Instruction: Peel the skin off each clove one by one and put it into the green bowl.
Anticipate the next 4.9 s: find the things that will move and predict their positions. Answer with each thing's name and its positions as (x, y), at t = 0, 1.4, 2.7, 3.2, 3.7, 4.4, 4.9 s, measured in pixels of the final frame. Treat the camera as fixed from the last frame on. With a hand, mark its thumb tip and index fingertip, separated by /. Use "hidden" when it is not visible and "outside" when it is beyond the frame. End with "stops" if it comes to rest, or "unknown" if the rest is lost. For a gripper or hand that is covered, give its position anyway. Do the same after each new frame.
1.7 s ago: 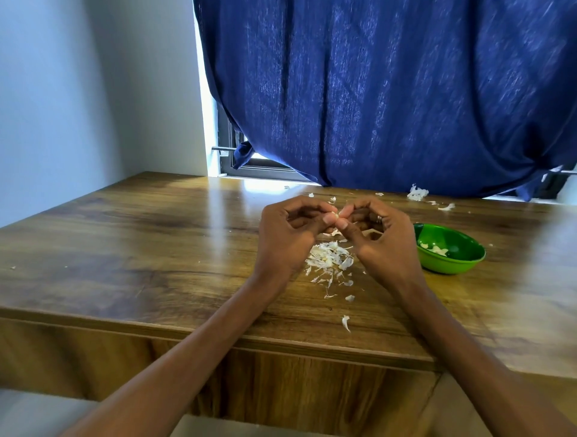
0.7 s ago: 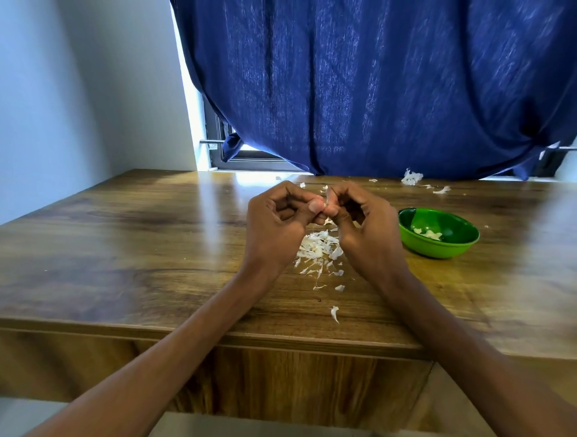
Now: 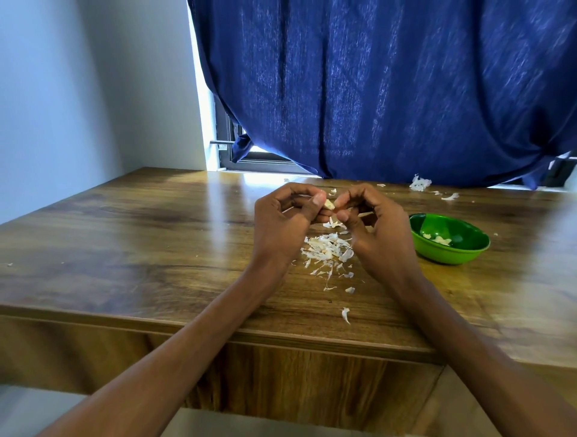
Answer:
left hand: (321, 197)/(322, 196) (336, 214)/(329, 209) (321, 195)/(320, 193) (318, 197)/(320, 193) (326, 204)/(324, 197) (317, 201)/(316, 196) (315, 203)/(315, 198)
right hand: (335, 212)/(334, 206) (332, 213)/(333, 207) (336, 203)/(336, 203) (340, 204)/(334, 188) (326, 212)/(328, 208) (324, 223)/(319, 225) (322, 228)/(328, 217)

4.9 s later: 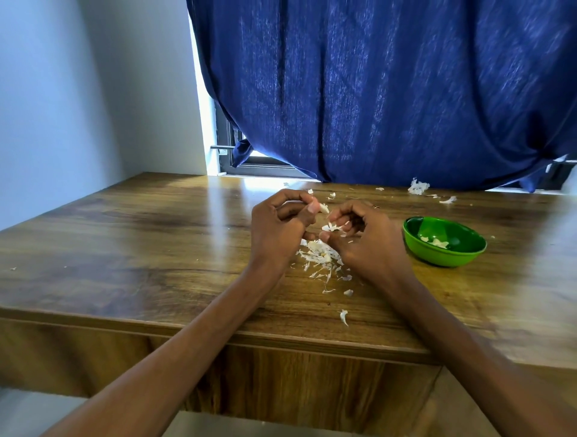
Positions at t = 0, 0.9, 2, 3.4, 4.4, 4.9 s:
small garlic clove: (324, 208) (328, 212) (329, 211) (327, 212) (424, 205) hidden
left hand: (314, 207)/(314, 202) (327, 211)/(323, 205) (311, 205)/(314, 200) (324, 203)/(317, 194) (314, 233)/(316, 224) (288, 254)/(306, 205)
right hand: (321, 231)/(327, 221) (330, 215)/(332, 206) (337, 213)/(336, 205) (329, 218)/(329, 211) (430, 210)/(432, 208) (382, 209)/(365, 206)

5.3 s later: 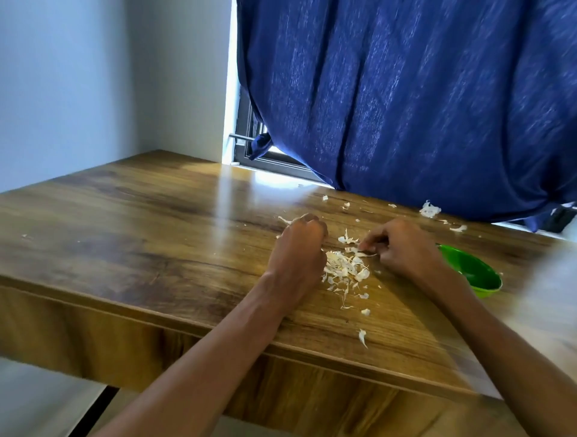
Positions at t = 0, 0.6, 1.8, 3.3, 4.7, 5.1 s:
small garlic clove: (362, 254) (362, 256) (359, 233) (344, 230) (339, 221) (345, 224)
left hand: (307, 248)/(326, 238) (314, 244)/(329, 242) (325, 233)/(333, 227) (345, 233)/(348, 231) (338, 226)/(335, 214) (347, 226)/(343, 221)
right hand: (370, 253)/(355, 247) (369, 256)/(359, 250) (359, 241)/(358, 229) (348, 229)/(351, 221) (347, 228)/(342, 228) (348, 228)/(347, 223)

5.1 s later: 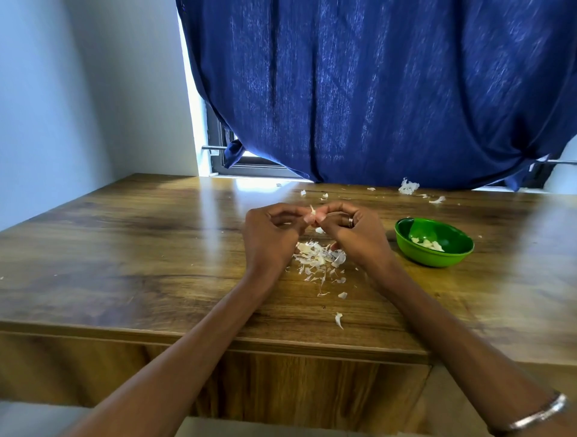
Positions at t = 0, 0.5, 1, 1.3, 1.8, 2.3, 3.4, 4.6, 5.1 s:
small garlic clove: (313, 214) (311, 210) (313, 211) (313, 213) (309, 218) (310, 217) (312, 207) (315, 205) (328, 197)
left hand: (314, 215)/(309, 211) (308, 213)/(307, 210) (314, 212)/(311, 205) (309, 209)/(307, 209) (302, 212)/(310, 211) (306, 212)/(316, 207) (304, 204)/(306, 201) (297, 211)/(297, 205) (294, 214)/(303, 199)
right hand: (316, 216)/(315, 212) (314, 219)/(313, 208) (314, 217)/(312, 209) (311, 219)/(309, 210) (306, 226)/(306, 220) (310, 225)/(308, 222) (316, 213)/(311, 205) (318, 210)/(315, 205) (328, 204)/(324, 195)

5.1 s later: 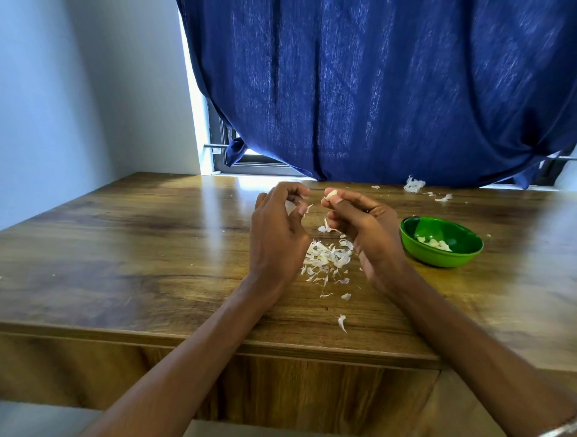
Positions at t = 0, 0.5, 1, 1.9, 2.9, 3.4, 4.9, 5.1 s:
small garlic clove: (331, 195) (330, 196) (322, 200) (318, 211) (315, 213) (323, 208) stops
left hand: (296, 213)/(305, 197) (309, 199)/(315, 184) (314, 203)/(312, 199) (321, 209)/(312, 208) (319, 214)/(313, 214) (311, 206)/(313, 203) (294, 213)/(307, 228) (297, 212)/(303, 236)
right hand: (331, 202)/(327, 193) (329, 202)/(319, 191) (325, 205)/(319, 199) (319, 213)/(320, 207) (316, 219)/(316, 213) (326, 207)/(326, 200) (322, 211)/(319, 201) (322, 209)/(316, 197)

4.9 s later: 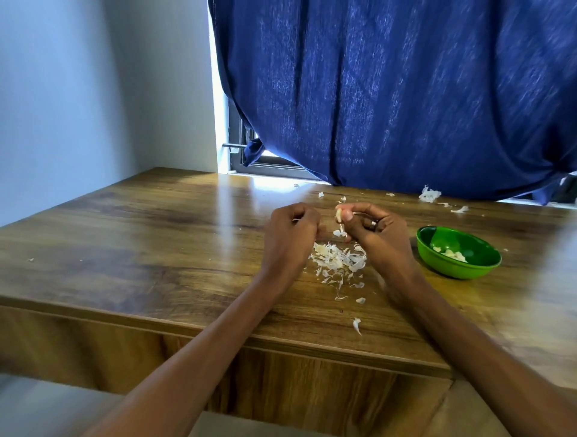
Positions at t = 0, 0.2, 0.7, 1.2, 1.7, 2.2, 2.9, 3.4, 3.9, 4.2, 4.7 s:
left hand: (313, 215)/(326, 230) (315, 215)/(321, 238) (324, 204)/(328, 204) (332, 214)/(328, 211) (307, 213)/(323, 202) (313, 213)/(328, 199) (325, 206)/(313, 188) (324, 209)/(320, 194) (324, 208)/(324, 199) (324, 202)/(325, 195) (320, 203)/(324, 192)

